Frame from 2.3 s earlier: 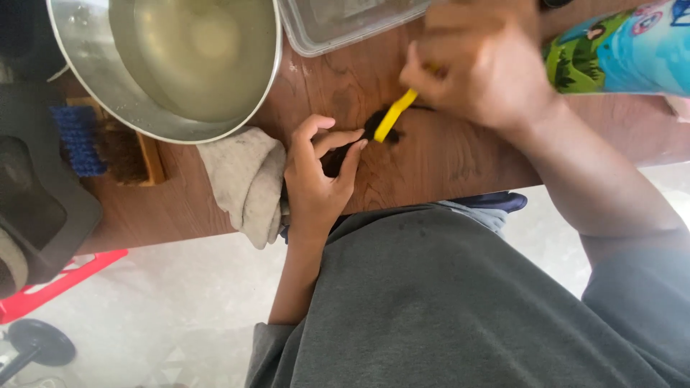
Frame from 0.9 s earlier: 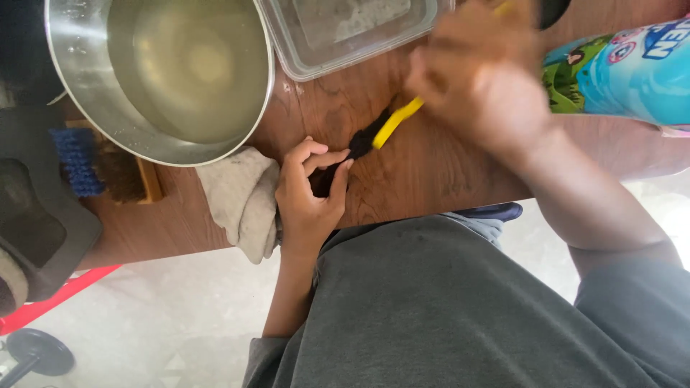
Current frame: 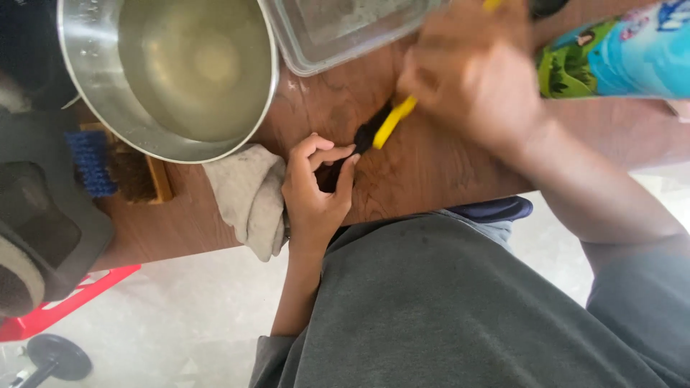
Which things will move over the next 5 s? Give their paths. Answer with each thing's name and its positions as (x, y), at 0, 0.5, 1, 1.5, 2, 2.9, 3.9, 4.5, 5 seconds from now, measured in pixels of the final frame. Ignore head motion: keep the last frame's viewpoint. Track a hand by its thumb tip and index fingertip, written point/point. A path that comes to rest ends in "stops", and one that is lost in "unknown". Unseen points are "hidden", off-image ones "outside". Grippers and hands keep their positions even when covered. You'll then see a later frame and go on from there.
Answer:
yellow-handled brush: (412, 101) (417, 90) (435, 83) (432, 82) (445, 62) (441, 61) (425, 100) (413, 106) (410, 124)
dark navy shoelace: (364, 137) (365, 141) (365, 141) (367, 137) (366, 138) (366, 139) (360, 141) (375, 167) (383, 141)
left hand: (352, 157)/(331, 148) (354, 158)/(330, 150) (355, 157)/(331, 148) (354, 154)/(331, 143) (353, 156)/(331, 147) (352, 157)/(333, 147) (354, 157)/(351, 151) (355, 167)/(380, 146) (348, 160)/(359, 153)
right hand: (410, 55)/(434, 80) (436, 39)/(442, 67) (457, 32)/(459, 56) (453, 32)/(449, 54) (468, 4)/(494, 52) (470, 2)/(504, 57) (448, 28)/(479, 77) (450, 26)/(483, 81) (403, 67)/(447, 94)

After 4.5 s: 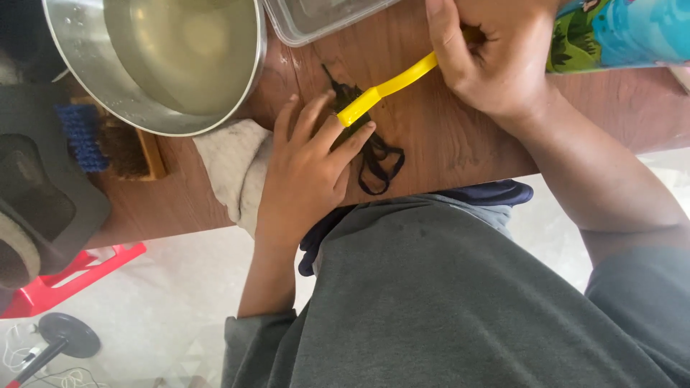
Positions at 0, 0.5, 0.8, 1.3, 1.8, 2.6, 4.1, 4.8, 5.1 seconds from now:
yellow-handled brush: (403, 80) (400, 101) (420, 63) (400, 87) (395, 72) (408, 79) (411, 80) (340, 153) (340, 153)
dark navy shoelace: (364, 145) (373, 119) (364, 116) (360, 105) (364, 118) (357, 119) (328, 128) (396, 124) (405, 113)
grey-beige cloth: (235, 170) (235, 170) (235, 170) (235, 170) (235, 170) (235, 170) (235, 170) (235, 170) (247, 161)
left hand: (344, 145)/(369, 123) (338, 138)/(349, 130) (334, 141)/(343, 143) (339, 145)/(343, 112) (333, 144)/(352, 131) (324, 142)/(343, 129) (312, 143)/(315, 132) (408, 160)/(383, 131) (274, 174)/(235, 154)
right hand: outside/(477, 52) (394, 39)/(440, 68) outside/(480, 44) (410, 13)/(464, 54) (403, 6)/(438, 48) (417, 10)/(450, 53) (416, 7)/(451, 39) (398, 109)/(385, 107) (410, 98)/(399, 99)

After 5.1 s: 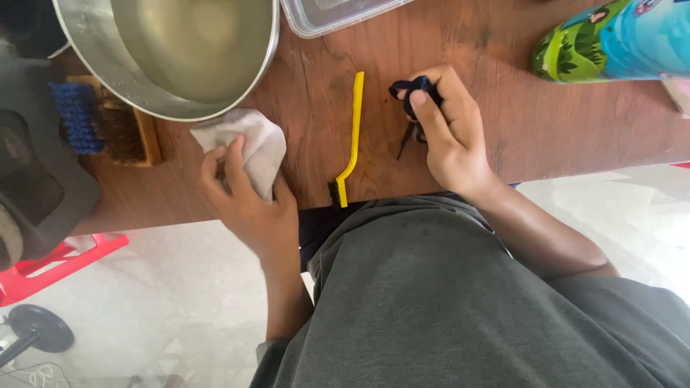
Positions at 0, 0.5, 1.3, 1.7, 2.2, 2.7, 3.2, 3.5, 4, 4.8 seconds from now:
dark navy shoelace: (413, 108) (408, 125) (401, 151) (425, 145) (393, 140) outside outside outside outside hidden
grey-beige cloth: (248, 149) (398, 121) (365, 125) (272, 150) (276, 137) stops
blue cloth: hidden hidden hidden hidden hidden outside outside hidden outside (603, 96)
left hand: (276, 163)/(238, 140) (441, 201)/(420, 133) (344, 153)/(335, 117) (299, 171)/(261, 139) (390, 144)/(397, 123) outside outside outside outside (397, 104)/(411, 99)
right hand: (420, 93)/(407, 94) (474, 103)/(392, 115) (386, 167)/(379, 152) (432, 141)/(420, 138) (445, 156)/(410, 126) outside outside outside (523, 14)/(452, 39) (638, 3)/outside

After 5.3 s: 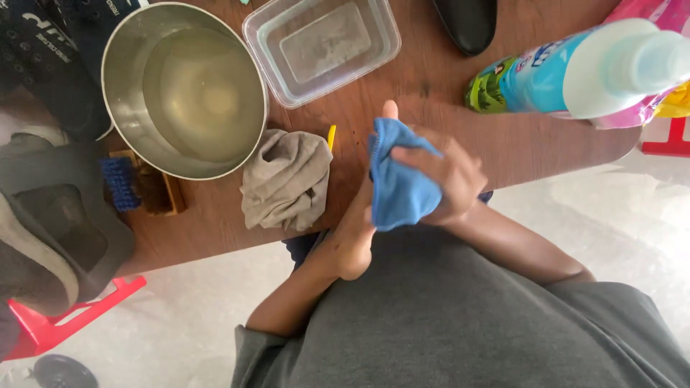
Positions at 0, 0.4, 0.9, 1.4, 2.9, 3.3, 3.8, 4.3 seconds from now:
dark navy shoelace: hidden (392, 158) (371, 151) (391, 158) (353, 155) (359, 122) (393, 162) (394, 238)
blue cloth: (402, 178) (428, 145) (415, 134) (369, 136) (408, 23) outside hidden hidden
left hand: (385, 201)/(404, 137) (388, 176)/(382, 162) (352, 163)/(363, 164) (388, 183)/(392, 176) (346, 129)/(337, 167) (346, 99)/(332, 137) (401, 188)/(392, 191) (376, 261)/(381, 238)
right hand: (397, 193)/(400, 157) (429, 149)/(428, 110) (393, 151)/(404, 128) (407, 140)/(408, 127) (428, 25)/(423, 33) outside (406, 190)/(391, 133) (405, 216)/(389, 217)

